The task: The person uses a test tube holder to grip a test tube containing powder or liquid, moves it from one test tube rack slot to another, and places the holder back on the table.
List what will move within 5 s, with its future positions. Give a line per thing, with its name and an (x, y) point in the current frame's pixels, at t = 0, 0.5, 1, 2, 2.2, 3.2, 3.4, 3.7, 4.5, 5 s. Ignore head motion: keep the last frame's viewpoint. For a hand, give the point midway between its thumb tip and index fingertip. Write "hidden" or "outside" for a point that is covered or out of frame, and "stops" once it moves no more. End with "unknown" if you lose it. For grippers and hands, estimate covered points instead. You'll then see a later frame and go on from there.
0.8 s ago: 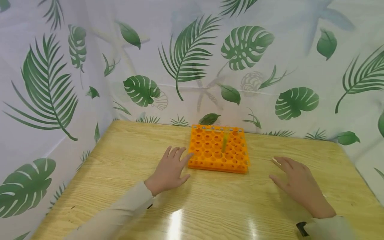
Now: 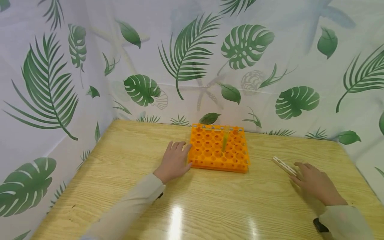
wooden test tube holder: (293, 173) (295, 172) (291, 170) (289, 171) (289, 171) (289, 137) (290, 132) (291, 122) (279, 106) (263, 106)
left hand: (198, 151) (205, 149) stops
right hand: (288, 166) (289, 169) (287, 170) (289, 174) (291, 172) (295, 137) (294, 131) (293, 122) (285, 112) (269, 109)

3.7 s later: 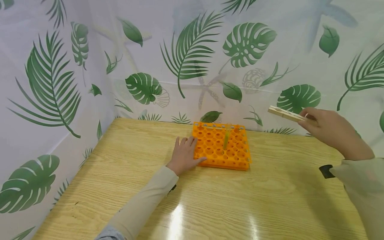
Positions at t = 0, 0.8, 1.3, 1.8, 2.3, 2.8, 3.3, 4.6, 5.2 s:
wooden test tube holder: (296, 118) (281, 101) (267, 101) (260, 104) (255, 109) (252, 112) (252, 114) (253, 116) (251, 118)
right hand: (294, 120) (286, 110) (270, 108) (269, 112) (265, 116) (263, 120) (262, 122) stops

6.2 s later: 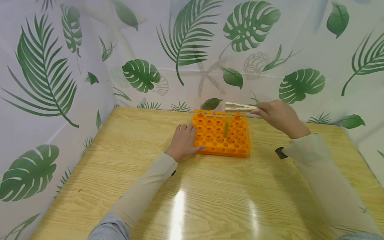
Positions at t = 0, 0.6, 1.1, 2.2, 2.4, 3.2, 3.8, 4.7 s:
wooden test tube holder: (249, 109) (247, 110) (245, 114) (242, 120) (242, 122) (242, 124) stops
right hand: (257, 116) (256, 118) (254, 119) (248, 124) (250, 127) (250, 129) stops

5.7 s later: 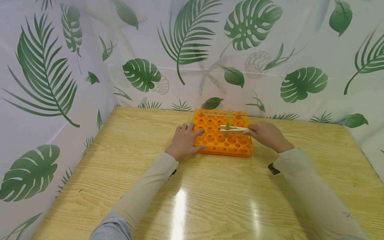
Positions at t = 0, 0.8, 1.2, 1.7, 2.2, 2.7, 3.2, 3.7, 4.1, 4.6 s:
wooden test tube holder: (241, 130) (241, 131) (241, 131) (240, 131) (241, 131) (242, 131) (242, 128) (243, 125) (245, 124) (248, 124)
test tube with yellow contents: (228, 125) (228, 125) (228, 125) (226, 124) (227, 124) (229, 124) (230, 122) (230, 119) (231, 117) (234, 118)
right hand: (249, 134) (249, 135) (248, 135) (248, 135) (248, 136) (249, 136) (249, 133) (251, 130) (252, 129) (255, 129)

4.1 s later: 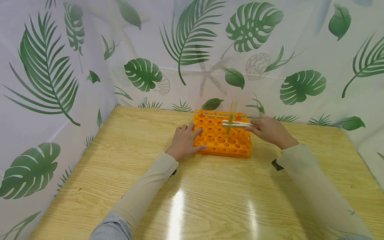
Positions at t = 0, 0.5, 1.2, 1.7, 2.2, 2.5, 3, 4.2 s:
wooden test tube holder: (245, 125) (248, 125) (260, 128) (267, 130) (267, 133) (266, 134) stops
test tube with yellow contents: (231, 118) (235, 119) (246, 121) (254, 121) (253, 124) (252, 126) stops
right hand: (252, 130) (255, 130) (267, 133) (273, 135) (272, 138) (271, 139) stops

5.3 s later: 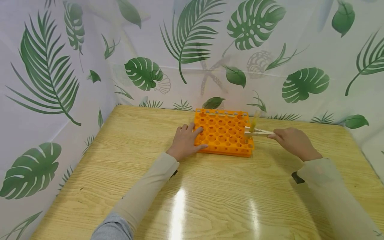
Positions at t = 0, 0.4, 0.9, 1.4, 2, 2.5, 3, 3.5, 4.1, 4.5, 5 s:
wooden test tube holder: (267, 133) (269, 128) (271, 123) (274, 117) (276, 112) (277, 111) (282, 111) (288, 113) (296, 120) (297, 129) (295, 140)
right hand: (273, 138) (275, 134) (276, 129) (280, 124) (283, 118) (284, 119) (287, 119) (289, 116) (295, 122) (295, 130) (293, 141)

